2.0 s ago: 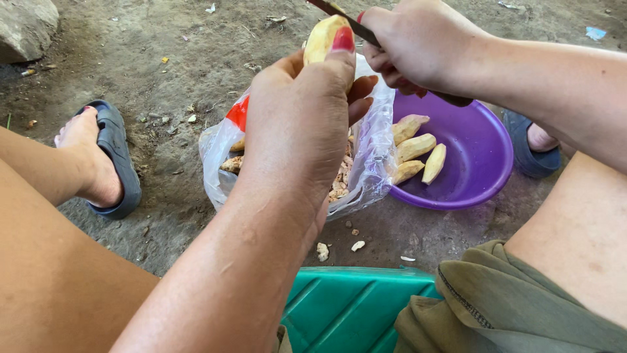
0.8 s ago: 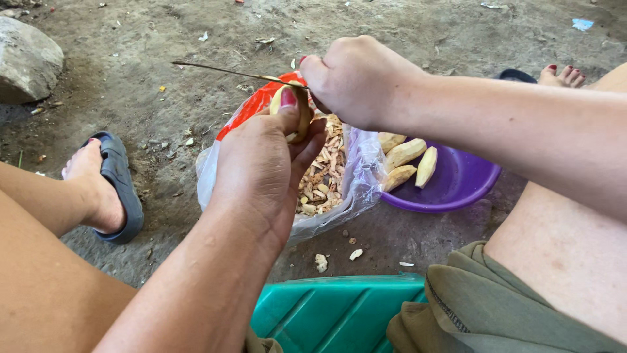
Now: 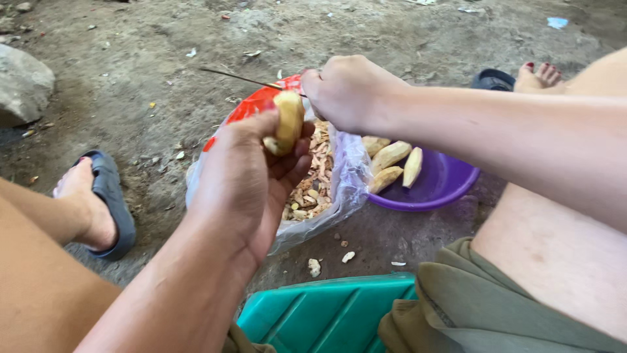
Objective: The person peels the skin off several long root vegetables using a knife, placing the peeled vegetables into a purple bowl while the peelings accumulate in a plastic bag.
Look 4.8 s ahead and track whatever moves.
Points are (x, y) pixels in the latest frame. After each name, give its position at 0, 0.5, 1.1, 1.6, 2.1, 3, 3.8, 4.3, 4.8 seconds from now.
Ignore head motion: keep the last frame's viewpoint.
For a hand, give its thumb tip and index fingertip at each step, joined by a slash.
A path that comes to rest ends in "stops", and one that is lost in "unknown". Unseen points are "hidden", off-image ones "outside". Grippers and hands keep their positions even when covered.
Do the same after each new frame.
knife with dark handle: (292, 92) (264, 126) (255, 129) (246, 125) (260, 118) (282, 105) (250, 100) (291, 56) (315, 57)
peeled yellow root vegetable: (285, 123) (274, 157) (268, 154) (253, 145) (221, 139) (252, 128) (233, 102) (200, 97) (181, 83)
left hand: (277, 113)/(297, 118) (252, 145)/(283, 147) (254, 151)/(286, 149) (243, 150)/(275, 140) (219, 139)/(248, 131) (232, 119)/(270, 119) (197, 100)/(244, 105) (152, 87)/(210, 98) (115, 65)/(182, 65)
right hand: (316, 81)/(335, 109) (285, 126)/(299, 127) (275, 111)/(305, 135) (267, 105)/(300, 134) (319, 82)/(332, 102) (299, 95)/(321, 129) (265, 78)/(313, 115) (304, 41)/(332, 88) (322, 56)/(338, 60)

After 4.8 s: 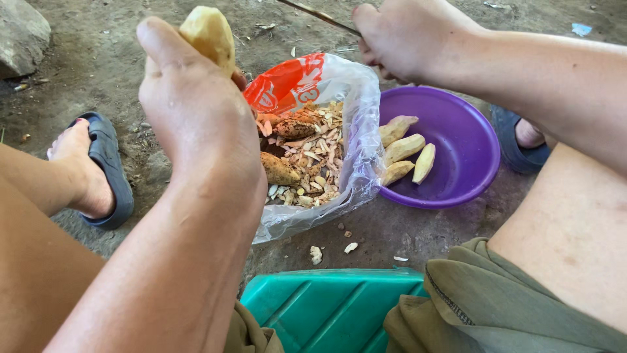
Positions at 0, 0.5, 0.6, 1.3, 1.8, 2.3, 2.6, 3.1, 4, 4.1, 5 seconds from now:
knife with dark handle: (351, 30) (326, 53) (313, 54) (297, 54) (299, 47) (349, 21) (280, 58) (326, 28) (285, 84) (274, 90) (328, 58)
peeled yellow root vegetable: (209, 41) (257, 59) (252, 70) (243, 60) (229, 76) (221, 33) (252, 68) (242, 78) (261, 95) (258, 95) (231, 72)
left hand: (136, 9)/(211, 20) (236, 2)/(264, 63) (201, 6)/(265, 64) (215, 47)/(254, 61) (199, 67)/(247, 57) (195, 12)/(235, 25) (230, 41)/(268, 55) (214, 61)/(255, 65) (219, 75)/(283, 88) (225, 84)/(263, 107) (230, 79)/(259, 73)
right hand: (359, 31)/(375, 37) outside/(308, 67) outside/(322, 95) (320, 29)/(345, 54) (315, 40)/(341, 67) (356, 27)/(367, 35) (278, 22)/(281, 59) (315, 10)/(350, 61) (301, 71)/(332, 95) (307, 80)/(327, 86) (346, 66)/(358, 75)

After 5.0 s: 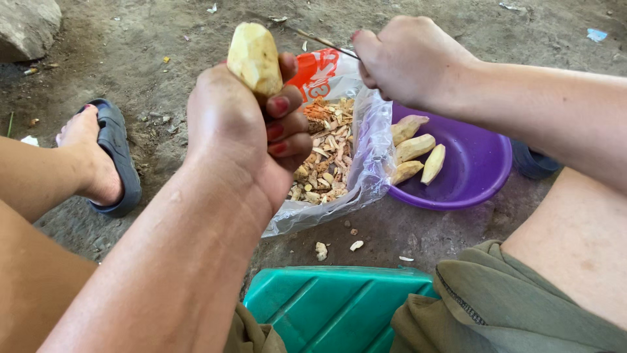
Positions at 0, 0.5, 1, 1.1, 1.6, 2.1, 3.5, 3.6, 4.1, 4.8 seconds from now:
knife with dark handle: (348, 53) (294, 74) (315, 63) (314, 63) (309, 63) (320, 46) (305, 57) (315, 54) (290, 60) (348, 51)
peeled yellow root vegetable: (255, 62) (270, 81) (244, 76) (197, 54) (272, 86) (281, 62) (253, 64) (236, 59) (248, 56) (264, 63)
left hand: (252, 69)/(283, 64) (227, 62)/(277, 69) (247, 82)/(274, 88) (219, 70)/(256, 70) (249, 87)/(296, 90) (253, 45)/(301, 62) (188, 41)/(246, 57) (172, 47)/(235, 56) (222, 57)/(251, 48) (221, 49)/(271, 62)
right hand: (366, 61)/(377, 71) (310, 41)/(355, 92) (346, 32)/(379, 82) (396, 20)/(404, 59) (340, 38)/(370, 89) (345, 29)/(353, 56) (335, 31)/(350, 53) (345, 27)/(352, 42) (318, 33)/(334, 60) (367, 31)/(381, 38)

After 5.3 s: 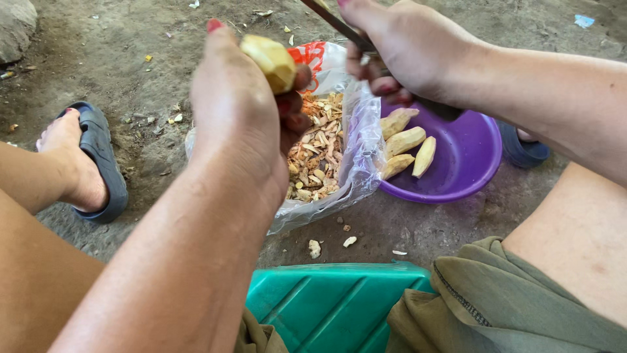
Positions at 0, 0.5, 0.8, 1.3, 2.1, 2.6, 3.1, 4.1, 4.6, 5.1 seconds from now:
knife with dark handle: (361, 42) (399, 75) (435, 119) (359, 128) (322, 119) (320, 117) (362, 100) (415, 62) outside outside
peeled yellow root vegetable: (269, 63) (377, 96) (407, 124) hidden hidden hidden hidden (420, 121) stops
large unpeeled pale root vegetable: hidden (255, 114) (255, 114) (255, 114) (255, 114) (256, 110) (274, 120) (324, 139) (312, 2) (287, 52)
left hand: (215, 41)/(277, 62) (283, 110)/(314, 140) (279, 120)/(323, 146) (284, 125)/(292, 136) (259, 121)/(241, 112) (258, 132)/(253, 139) (271, 146)/(269, 154) (315, 143)/(304, 156) (295, 56)/(330, 113) (243, 40)/(302, 68)
right hand: (353, 17)/(371, 82) (351, 100)/(399, 126) (405, 137)/(411, 118) (363, 150)/(326, 125) (332, 129)/(333, 124) (339, 124)/(322, 113) (350, 111)/(334, 100) (401, 92)/(404, 87) outside outside/(357, 13)

